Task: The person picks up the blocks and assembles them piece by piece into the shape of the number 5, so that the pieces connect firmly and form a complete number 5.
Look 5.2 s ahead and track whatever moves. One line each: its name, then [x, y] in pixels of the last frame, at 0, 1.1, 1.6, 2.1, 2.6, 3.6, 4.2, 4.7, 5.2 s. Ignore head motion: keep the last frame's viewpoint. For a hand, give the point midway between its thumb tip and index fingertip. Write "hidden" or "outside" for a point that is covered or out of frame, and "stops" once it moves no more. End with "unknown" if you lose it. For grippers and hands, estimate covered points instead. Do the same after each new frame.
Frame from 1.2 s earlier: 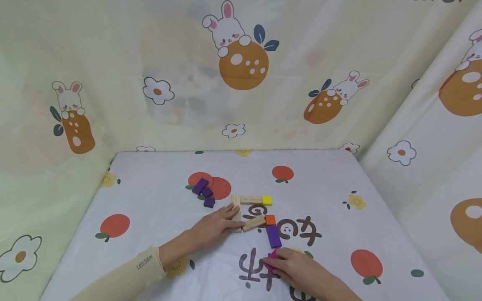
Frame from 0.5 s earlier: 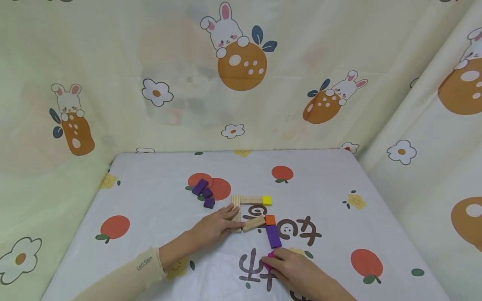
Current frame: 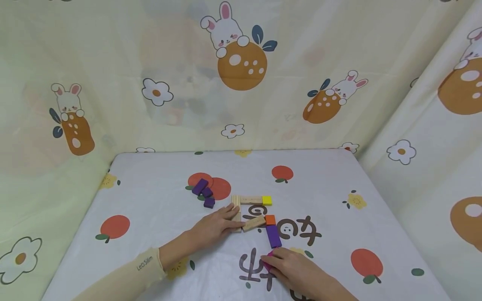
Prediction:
long purple block: [200, 186] [200, 186] [200, 186] [200, 187] [190, 187] [221, 250] [222, 250] [236, 266] [248, 268]
left hand: [248, 224] [248, 223] [235, 199] [207, 190] [195, 190] [223, 245] [226, 246] [239, 261] [249, 263]
right hand: [271, 262] [280, 230] stops

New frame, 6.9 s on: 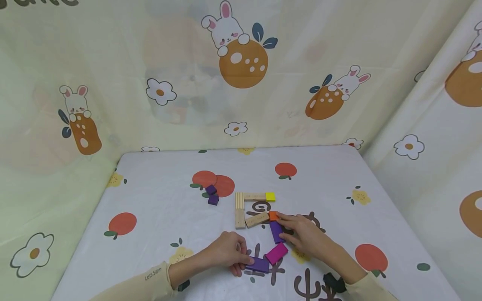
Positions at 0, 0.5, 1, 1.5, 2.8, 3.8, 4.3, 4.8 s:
small purple block: [213, 200] [213, 200] [214, 200] [213, 202] [235, 258] stops
left hand: [257, 258] [250, 225] [224, 199] [223, 201] [244, 250] [246, 243] [220, 186] [220, 191]

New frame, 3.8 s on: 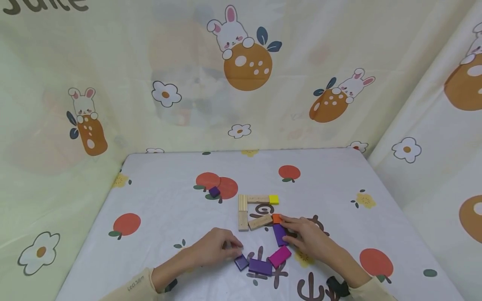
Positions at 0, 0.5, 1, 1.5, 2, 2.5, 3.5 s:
small purple block: [215, 191] [215, 191] [215, 193] [222, 222] [220, 243] [227, 244] [235, 250]
left hand: [249, 245] [224, 187] [223, 192] [230, 220] [228, 235] [232, 245] [239, 249]

